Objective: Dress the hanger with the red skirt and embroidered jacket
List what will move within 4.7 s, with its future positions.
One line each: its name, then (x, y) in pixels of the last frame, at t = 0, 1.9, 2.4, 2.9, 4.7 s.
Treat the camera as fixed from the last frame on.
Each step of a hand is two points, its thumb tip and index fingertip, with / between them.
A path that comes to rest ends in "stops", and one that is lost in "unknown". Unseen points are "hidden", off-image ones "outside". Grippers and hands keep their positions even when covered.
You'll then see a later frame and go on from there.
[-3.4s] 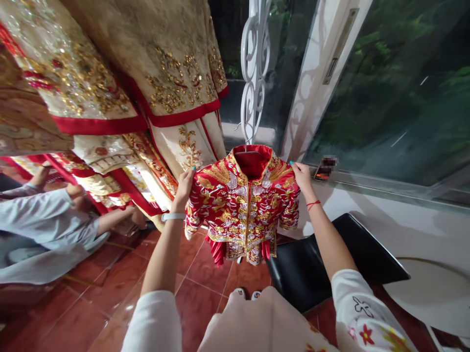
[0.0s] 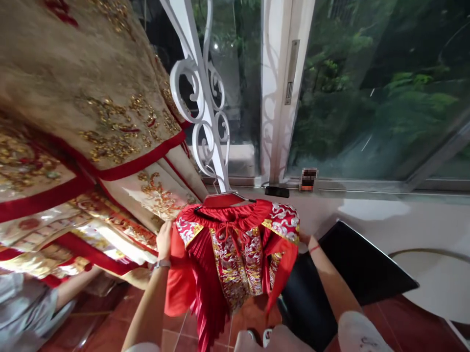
red jacket with gold embroidery: (178, 277) (372, 311) stops
red pleated skirt with embroidered panels: (234, 252) (232, 244) (234, 246) (230, 249) (231, 285)
left hand: (172, 218)/(175, 218) (222, 249)/(219, 235) (230, 238)/(231, 229) (225, 245)/(225, 236) (187, 285)/(194, 286)

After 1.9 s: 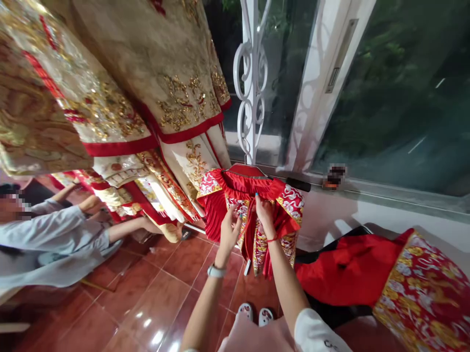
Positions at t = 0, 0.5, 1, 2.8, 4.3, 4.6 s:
red pleated skirt with embroidered panels: (248, 215) (249, 218) (245, 222) (241, 250) (234, 223) (238, 220)
left hand: (240, 216)/(239, 205) (247, 210)/(250, 202) (243, 214)/(244, 206) (206, 240)/(211, 242) (185, 196)/(195, 178) (182, 185)/(194, 170)
right hand: (255, 193)/(251, 209) (266, 211)/(262, 217) (325, 263)/(334, 257) (278, 221)/(275, 219) (279, 184)/(276, 177) (287, 182)/(284, 175)

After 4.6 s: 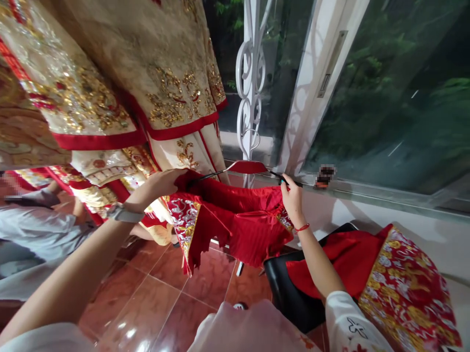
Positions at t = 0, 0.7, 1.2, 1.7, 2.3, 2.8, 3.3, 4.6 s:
red pleated skirt with embroidered panels: (234, 221) (248, 232) (253, 225) (257, 222) (242, 221) stops
left hand: (174, 186)/(188, 170) (208, 185)/(216, 181) (204, 189)/(211, 185) (208, 191)/(216, 188) (210, 190)/(217, 181) (221, 204)/(221, 186) (243, 227)/(242, 217) (254, 229)/(252, 228)
right hand: (282, 183)/(279, 175) (294, 207)/(297, 196) (315, 189)/(302, 185) (308, 178)/(297, 173) (276, 194)/(264, 170) (250, 221)/(245, 209) (247, 218)/(248, 219) (272, 242)/(274, 245)

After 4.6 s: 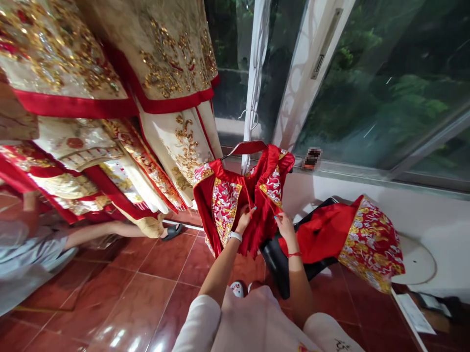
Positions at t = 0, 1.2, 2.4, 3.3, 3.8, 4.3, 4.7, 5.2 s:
left hand: (255, 208)/(252, 208) (247, 228)/(249, 227) (251, 230)/(253, 232) (252, 221)/(254, 223) (253, 220)/(253, 223) (253, 222)/(255, 224) (251, 221)/(254, 224) (254, 221)/(257, 221)
right hand: (273, 217)/(274, 220) (250, 224)/(249, 230) (255, 226)/(255, 232) (255, 200)/(256, 207) (291, 174)/(281, 187) (264, 210)/(253, 214) (250, 200)/(247, 188) (255, 204)/(249, 195)

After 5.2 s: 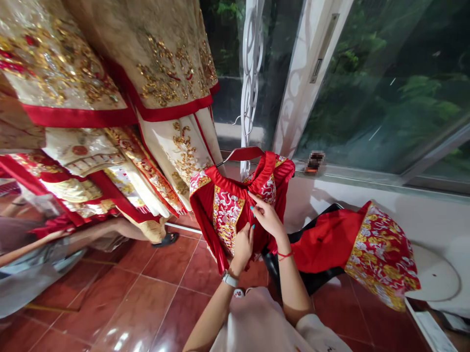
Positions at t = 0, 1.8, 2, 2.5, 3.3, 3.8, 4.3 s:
red pleated skirt with embroidered panels: (239, 207) (241, 202) (241, 202) (241, 204) (241, 193) (244, 198) (238, 205)
left hand: (252, 227)/(255, 228) (203, 157)/(200, 161) (188, 156)/(187, 158) (196, 161)/(194, 174) (207, 145)/(208, 149) (214, 170)/(211, 164) (239, 203)/(240, 201)
right hand: (251, 210)/(246, 200) (271, 178)/(270, 180) (283, 166)/(282, 169) (284, 161)/(287, 168) (293, 141)/(287, 137) (270, 181)/(270, 175) (244, 197)/(242, 197)

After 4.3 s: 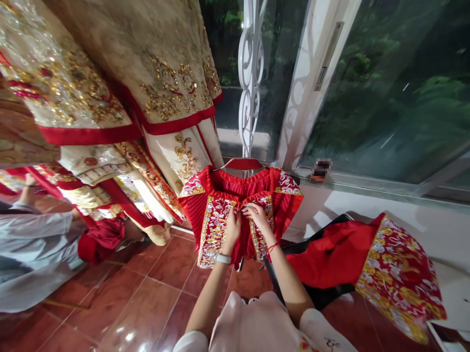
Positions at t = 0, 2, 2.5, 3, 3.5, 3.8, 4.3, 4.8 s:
red pleated skirt with embroidered panels: (239, 215) (242, 227) (242, 223) (245, 222) (240, 221) (237, 220) (240, 215) (245, 218)
left hand: (239, 213)/(241, 211) (225, 167)/(222, 174) (209, 168)/(214, 173) (282, 177)/(285, 168) (254, 218)/(252, 209) (259, 233)/(262, 235) (249, 233)/(254, 245) (241, 208)/(248, 194)
right hand: (245, 208)/(243, 207) (240, 198)/(247, 204) (244, 187)/(251, 194) unknown

